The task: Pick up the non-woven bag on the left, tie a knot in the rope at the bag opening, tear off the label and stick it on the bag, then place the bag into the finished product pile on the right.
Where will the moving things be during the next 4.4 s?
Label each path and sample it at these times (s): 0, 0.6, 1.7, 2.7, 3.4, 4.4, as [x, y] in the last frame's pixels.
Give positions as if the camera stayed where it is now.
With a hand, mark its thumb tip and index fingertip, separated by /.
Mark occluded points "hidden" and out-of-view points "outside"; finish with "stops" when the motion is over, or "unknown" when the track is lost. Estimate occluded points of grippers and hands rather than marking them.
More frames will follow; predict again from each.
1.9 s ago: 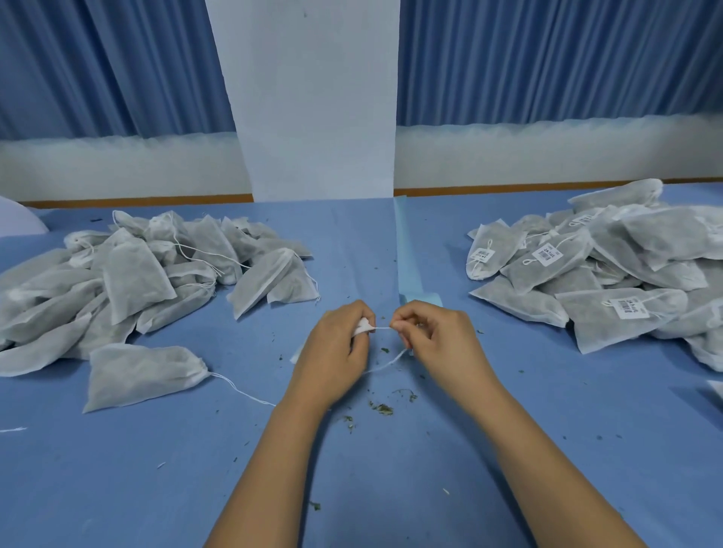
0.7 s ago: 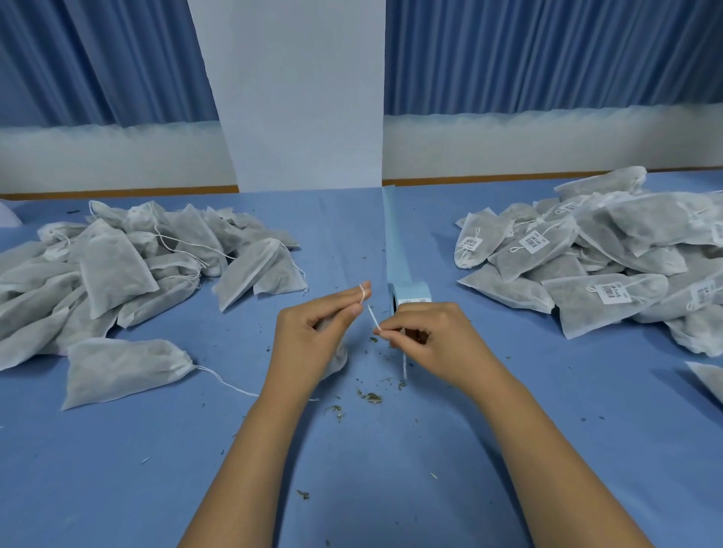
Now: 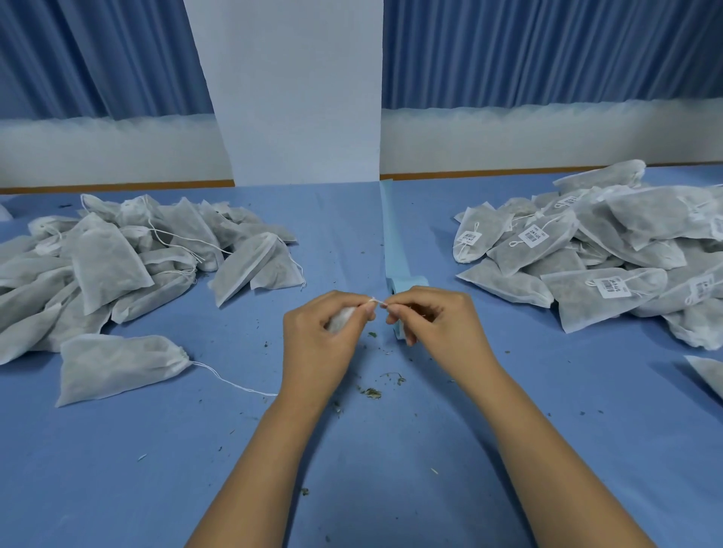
white non-woven drawstring bag: [341, 321] [345, 323] [352, 359] [346, 373] [327, 329] [328, 258]
left hand: [371, 303]/[379, 309] [370, 302]/[374, 307] [379, 302]/[387, 316] [374, 309]/[384, 297] [306, 280]/[328, 272] [330, 286]/[352, 282]
right hand: [390, 305]/[383, 309] [400, 293]/[395, 296] [382, 304]/[385, 314] [428, 276]/[424, 285] [347, 335]/[346, 338] [427, 297]/[444, 275]

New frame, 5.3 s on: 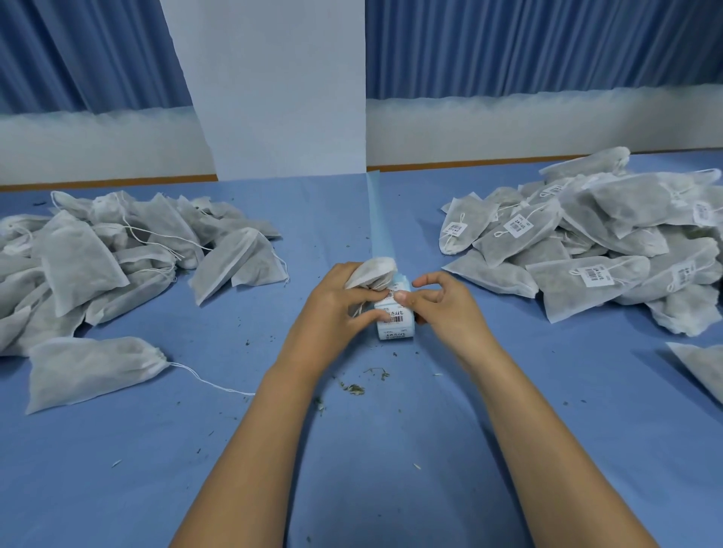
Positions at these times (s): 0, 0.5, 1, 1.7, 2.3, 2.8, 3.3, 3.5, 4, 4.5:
white non-woven drawstring bag: [371, 277] [326, 278] [340, 261] [315, 261] [353, 259] [357, 271] [369, 283] [374, 287] [398, 265] [547, 244]
white barcode label: [392, 313] [339, 256] [402, 273] [409, 275] [363, 286] [365, 284] [367, 291] [372, 287] [416, 261] [543, 232]
left hand: [386, 311]/[386, 289] [323, 260]/[328, 255] [370, 281]/[364, 264] [316, 264]/[326, 232] [369, 298]/[366, 238] [358, 278]/[362, 236] [376, 295]/[375, 240] [363, 272]/[326, 218] [402, 232]/[375, 199] [504, 272]/[473, 246]
right hand: [394, 292]/[411, 286] [405, 286]/[419, 285] [410, 255]/[397, 301] [422, 266]/[428, 280] [366, 287]/[375, 292] [370, 283]/[373, 288] [372, 282]/[378, 284] [384, 275]/[388, 285] [417, 272]/[415, 276] [590, 263]/[577, 271]

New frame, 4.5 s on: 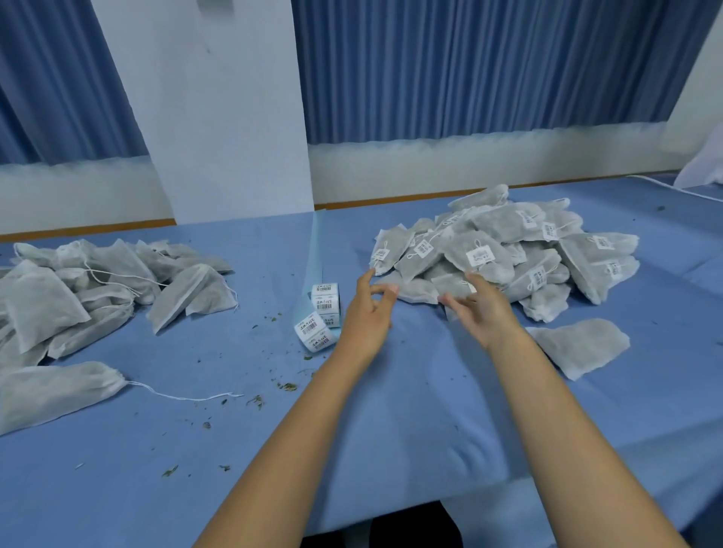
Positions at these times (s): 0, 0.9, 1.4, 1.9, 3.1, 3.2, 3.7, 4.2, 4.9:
white non-woven drawstring bag: [43, 305] [43, 305] [58, 301] [123, 314] [171, 363] [171, 363] [172, 364] [155, 360] [283, 282]
white non-woven drawstring bag: hidden hidden hidden hidden hidden hidden hidden [253, 320] [270, 332]
white non-woven drawstring bag: [56, 393] [56, 393] [56, 393] [56, 393] [56, 393] [56, 393] [56, 393] [143, 442] [141, 402]
bunch of white non-woven bags: [107, 296] [107, 296] [98, 304] [135, 335] [138, 330] [135, 336] [119, 359] [81, 355] [81, 355]
left hand: [393, 284]/[375, 266] [146, 320]/[147, 310] [56, 312]/[39, 296] [115, 329]/[115, 319] [109, 280]/[102, 282] [114, 291]/[109, 296] [58, 298]/[76, 284] [236, 412]/[234, 403] [276, 336]/[264, 308]
right hand: [460, 273]/[457, 280] [183, 321]/[187, 314] [146, 304]/[167, 283] [174, 322]/[174, 339] [113, 288]/[119, 289] [116, 299]/[119, 299] [116, 318]/[153, 316] [146, 319]/[140, 315] [294, 249]/[294, 250]

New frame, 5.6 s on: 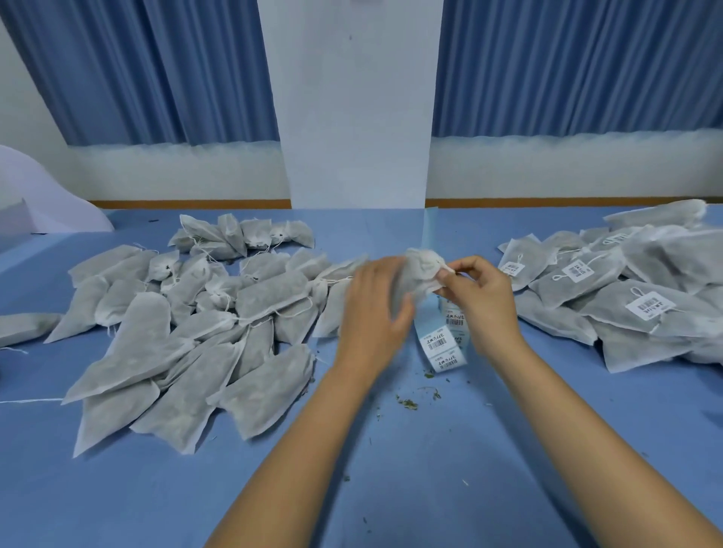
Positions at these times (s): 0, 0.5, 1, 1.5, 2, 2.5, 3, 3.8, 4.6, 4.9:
white non-woven drawstring bag: [418, 275] [406, 304] [420, 312] [416, 320] [391, 320] [379, 348] [386, 353] [399, 353] [397, 352] [401, 359]
left hand: [409, 291]/[400, 263] [393, 294]/[412, 289] [421, 312]/[430, 290] [396, 311]/[428, 292] [423, 301]/[414, 310] [394, 289]/[407, 286] [401, 288]/[418, 288] [429, 314]/[435, 317] [420, 306]/[429, 309] [428, 307]/[434, 312]
right hand: [439, 270]/[445, 274] [442, 301]/[440, 302] [427, 310]/[432, 303] [427, 319]/[428, 299] [462, 292]/[454, 296] [446, 305]/[442, 309] [450, 303]/[446, 308] [440, 306]/[439, 310] [434, 308]/[433, 316] [433, 310]/[434, 311]

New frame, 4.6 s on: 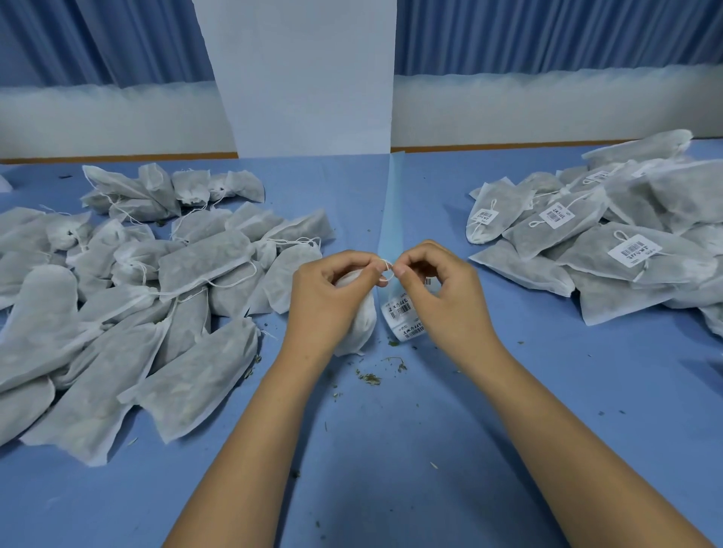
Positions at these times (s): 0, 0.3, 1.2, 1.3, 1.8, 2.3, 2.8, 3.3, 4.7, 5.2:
white non-woven drawstring bag: [358, 318] [362, 325] [354, 329] [345, 327] [347, 290] [306, 264] [388, 274] [375, 270] [361, 276] [378, 282]
roll of barcode labels: [404, 310] [404, 310] [404, 310] [404, 310] [404, 310] [404, 310] [419, 279] [417, 282] [427, 299] [427, 299]
white barcode label: hidden hidden hidden hidden hidden [412, 328] [414, 309] [405, 313] [408, 256] [385, 280]
left hand: [379, 265]/[389, 268] [388, 266]/[395, 272] [384, 305]/[381, 304] [372, 288]/[364, 291] [320, 232]/[323, 257] [302, 248]/[290, 221] [409, 309]/[405, 285] [385, 287]/[390, 290] [366, 278]/[375, 232] [386, 303]/[407, 246]
right hand: [396, 267]/[394, 277] [394, 269]/[396, 270] [469, 234]/[461, 236] [464, 228]/[457, 233] [368, 292]/[362, 297] [408, 298]/[419, 274] [413, 301]/[414, 294] [408, 301]/[405, 295] [422, 251]/[437, 277] [392, 278]/[404, 295]

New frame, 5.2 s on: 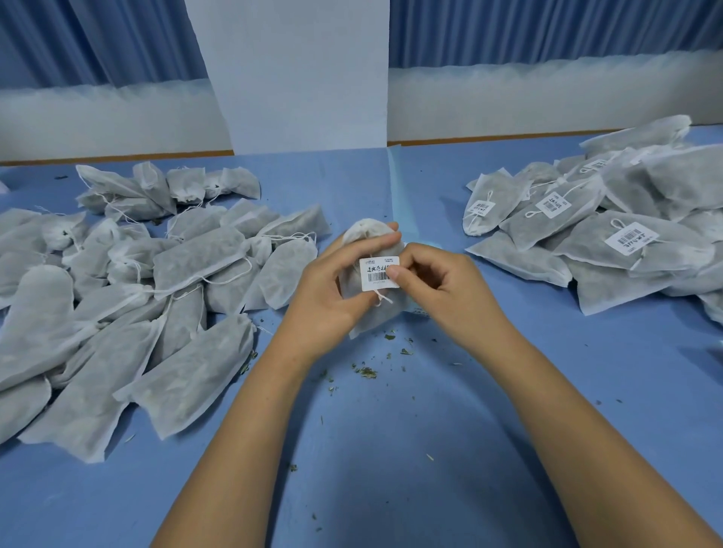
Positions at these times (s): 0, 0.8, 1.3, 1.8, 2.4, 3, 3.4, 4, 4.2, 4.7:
white non-woven drawstring bag: [372, 275] [373, 271] [458, 275] [524, 208] [494, 206] stops
white non-woven drawstring bag: [284, 272] [284, 272] [284, 272] [284, 272] [284, 272] [352, 242] [365, 251] [377, 267] [374, 274] [360, 278]
white barcode label: [380, 272] [377, 266] [459, 248] [496, 194] [475, 214] stops
left hand: [381, 296]/[400, 238] [389, 272]/[392, 225] [455, 237]/[424, 199] [498, 234]/[471, 208] [423, 248]/[450, 234] [343, 258]/[338, 219] [332, 259]/[353, 240] [380, 272]/[399, 229] [378, 277]/[391, 215] [395, 259]/[382, 261]
right hand: [386, 270]/[398, 287] [371, 270]/[380, 253] [482, 239]/[479, 254] [580, 257]/[573, 249] [479, 262]/[474, 233] [447, 242]/[429, 206] [405, 257]/[396, 252] [386, 271]/[385, 250] [380, 274]/[373, 260] [417, 248]/[411, 255]

